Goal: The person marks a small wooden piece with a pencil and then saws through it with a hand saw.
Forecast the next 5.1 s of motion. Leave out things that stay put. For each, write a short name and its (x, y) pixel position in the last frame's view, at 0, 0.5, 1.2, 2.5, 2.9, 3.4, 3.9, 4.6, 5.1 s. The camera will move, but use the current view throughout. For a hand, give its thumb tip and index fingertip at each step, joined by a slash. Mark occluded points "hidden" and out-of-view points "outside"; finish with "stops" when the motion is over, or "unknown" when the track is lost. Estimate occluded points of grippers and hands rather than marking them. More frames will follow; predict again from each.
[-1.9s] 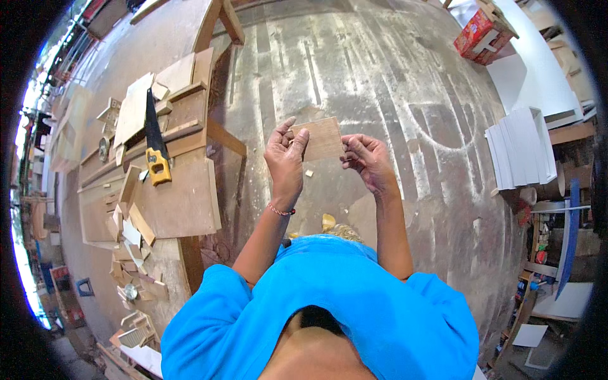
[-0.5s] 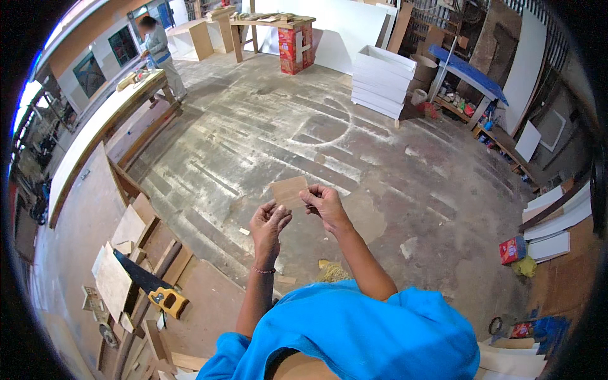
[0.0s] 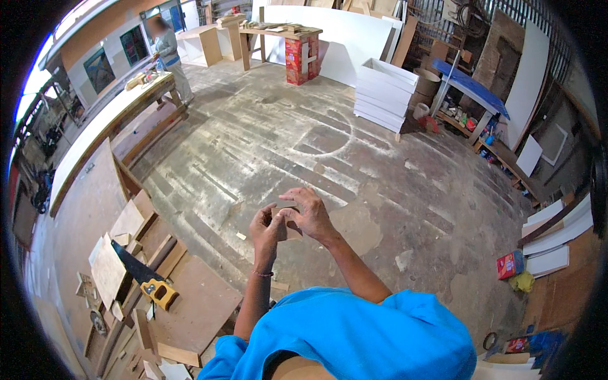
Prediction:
small thin plywood rectangle: (289, 220) (332, 218) (255, 246) (195, 308) (192, 321) (188, 324) (188, 323) stops
left hand: (279, 213)/(276, 206) (332, 211)/(331, 211) (249, 239)/(251, 242) (183, 303)/(186, 306) (182, 315)/(184, 317) (176, 318)/(180, 321) (180, 318)/(181, 320) (185, 309)/(184, 311) (183, 314)/(182, 315)
right hand: (285, 210)/(285, 196) (334, 201)/(337, 197) (256, 230)/(256, 228) (186, 295)/(189, 292) (186, 310)/(184, 307) (184, 315)/(183, 311) (184, 314)/(182, 312) (188, 306)/(188, 301) (188, 306)/(188, 304)

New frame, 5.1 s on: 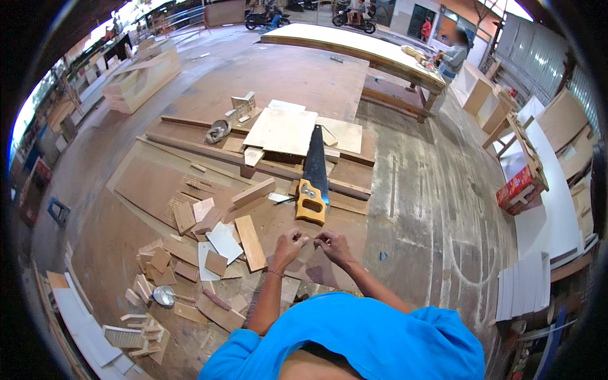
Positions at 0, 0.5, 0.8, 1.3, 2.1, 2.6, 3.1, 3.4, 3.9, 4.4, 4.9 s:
small thin plywood rectangle: (306, 250) (297, 252) (297, 252) (298, 245) (290, 249) (210, 236) (164, 260) stops
hand saw with yellow handle: (313, 180) (313, 180) (313, 180) (313, 180) (313, 180) (313, 180) (313, 180) (313, 180) (313, 180) (318, 175) (327, 163)
dark pencil: (285, 200) (285, 200) (285, 200) (285, 200) (285, 200) (285, 200) (285, 200) (285, 200) (285, 200) (295, 198) (304, 196)
left hand: (307, 239)/(302, 237) (295, 242)/(291, 239) (296, 243)/(292, 240) (302, 248)/(292, 239) (293, 245)/(284, 238) (207, 238)/(206, 234) (179, 245)/(177, 244) (263, 225)/(263, 221) (291, 209)/(290, 206) (296, 196)/(289, 192) (302, 200)/(291, 190)
right hand: (317, 241)/(317, 239) (310, 243)/(307, 241) (310, 243)/(310, 241) (312, 242)/(315, 242) (309, 244)/(312, 242) (282, 252)/(285, 254) (275, 256)/(277, 255) (289, 228)/(294, 227) (315, 225)/(321, 212) (318, 218)/(317, 208) (334, 197)/(331, 189)

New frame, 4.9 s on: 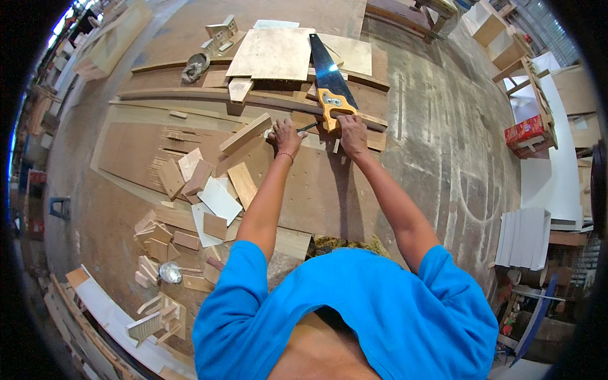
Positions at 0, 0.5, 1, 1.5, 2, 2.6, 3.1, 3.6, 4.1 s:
dark pencil: (306, 127) (303, 124) (293, 130) (271, 174) (330, 189) (334, 190) (371, 178) (375, 183) (376, 182)
long reddish plywood strip: (344, 136) (342, 134) (331, 140) (318, 175) stops
pale rectangular wood block: (243, 185) (243, 185) (243, 185) (243, 185) (243, 185) (247, 192) (267, 184) (332, 178) (336, 180)
left hand: (304, 132)/(290, 122) (298, 129)/(288, 124) (288, 135)/(280, 133) (272, 188)/(267, 183) (326, 202)/(322, 198) (273, 203)/(247, 197) (284, 204)/(260, 192) (336, 203)/(324, 182) (344, 204)/(330, 183)
right hand: (342, 128)/(339, 119) (368, 140)/(385, 135) (372, 150)/(379, 152) (364, 187)/(369, 179) (343, 196)/(343, 196) (333, 195)/(333, 200) (365, 181)/(368, 181) (368, 186)/(374, 184) (367, 186)/(371, 185)

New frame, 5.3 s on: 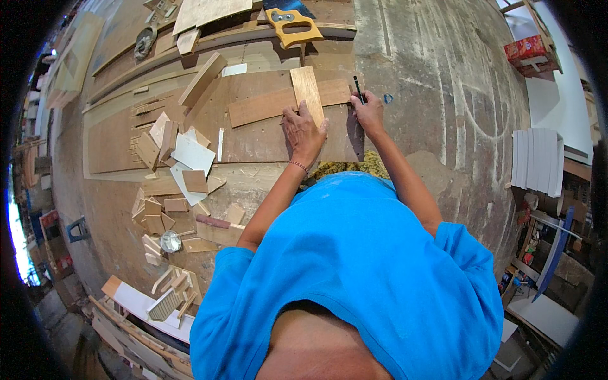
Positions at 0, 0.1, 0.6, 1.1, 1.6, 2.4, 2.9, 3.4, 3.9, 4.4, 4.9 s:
dark pencil: (359, 92) (359, 92) (358, 93) (358, 92) (358, 92) (359, 92) (359, 92) (365, 102) (365, 101) (369, 98) (373, 97)
left hand: (325, 122)/(303, 103) (325, 123)/(302, 103) (325, 122)/(302, 103) (325, 123)/(302, 103) (324, 123)/(302, 103) (324, 122)/(302, 103) (326, 123)/(302, 103) (303, 90)/(293, 80) (308, 77)/(288, 72) stops
right hand: (353, 97)/(354, 96) (352, 97)/(354, 97) (352, 97)/(353, 97) (352, 96)/(353, 96) (352, 96)/(353, 96) (352, 96)/(354, 96) (353, 96)/(354, 96) (357, 93)/(356, 96) (357, 94)/(355, 96) (370, 87)/(357, 94) (359, 90)/(360, 93)

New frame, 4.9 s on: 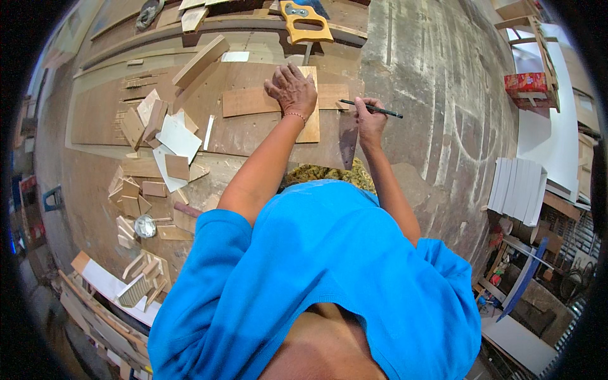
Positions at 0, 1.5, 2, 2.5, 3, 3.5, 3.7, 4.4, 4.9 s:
dark pencil: (371, 108) (340, 132) (329, 136) (329, 136) (351, 86) (339, 88) (332, 77) stops
right hand: (358, 99)/(358, 102) (334, 118)/(337, 116) (318, 126)/(323, 121) (319, 126)/(322, 122) (332, 92)/(331, 93) (323, 91)/(325, 91) (321, 83)/(324, 82) stops

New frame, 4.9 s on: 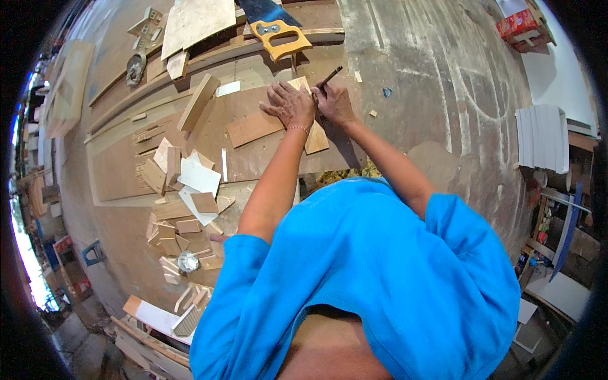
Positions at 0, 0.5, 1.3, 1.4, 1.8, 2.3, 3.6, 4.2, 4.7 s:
dark pencil: (327, 80) (325, 79) (343, 106) (346, 100) (329, 81) (329, 81) (335, 90) (327, 76) (328, 71)
right hand: (314, 91)/(319, 92) (313, 90)/(317, 89) (325, 113)/(326, 111) (326, 108)/(327, 107) (315, 91)/(318, 94) (315, 88)/(317, 89) (318, 98)/(321, 101) (314, 86)/(317, 89) (314, 82)/(318, 86)

